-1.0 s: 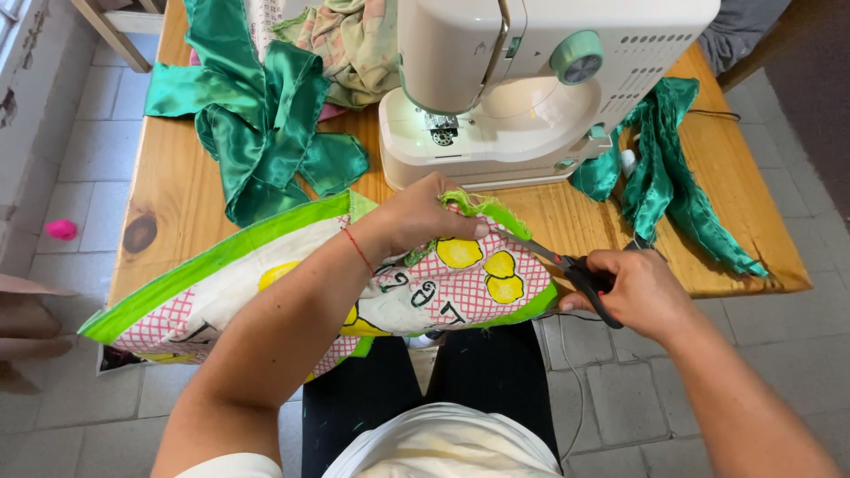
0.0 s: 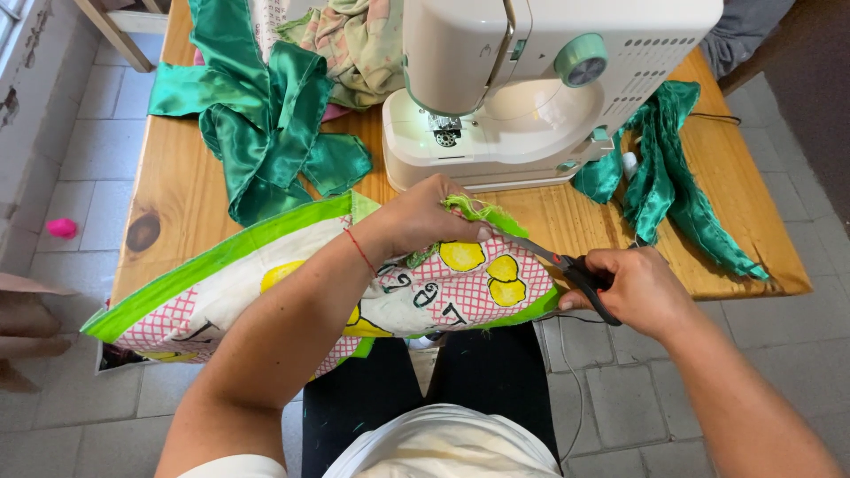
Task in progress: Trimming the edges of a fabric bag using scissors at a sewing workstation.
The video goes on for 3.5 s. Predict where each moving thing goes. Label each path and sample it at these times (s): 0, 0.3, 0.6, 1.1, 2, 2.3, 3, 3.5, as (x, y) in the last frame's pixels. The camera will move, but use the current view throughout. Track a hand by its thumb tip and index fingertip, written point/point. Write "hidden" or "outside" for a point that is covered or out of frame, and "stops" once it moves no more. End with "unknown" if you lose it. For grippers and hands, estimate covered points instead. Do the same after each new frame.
left hand: (494, 239)/(492, 234) (490, 245)/(492, 239) (490, 246)/(492, 239) (491, 237)/(487, 234) (486, 236)/(490, 232) (485, 241)/(491, 234) (421, 171)/(439, 160) (459, 234)/(461, 215)
right hand: (557, 303)/(590, 292) (552, 301)/(581, 281) (556, 298)/(585, 281) (556, 301)/(587, 283) (552, 294)/(584, 281) (543, 296)/(574, 276) (551, 294)/(582, 282) (549, 298)/(582, 282)

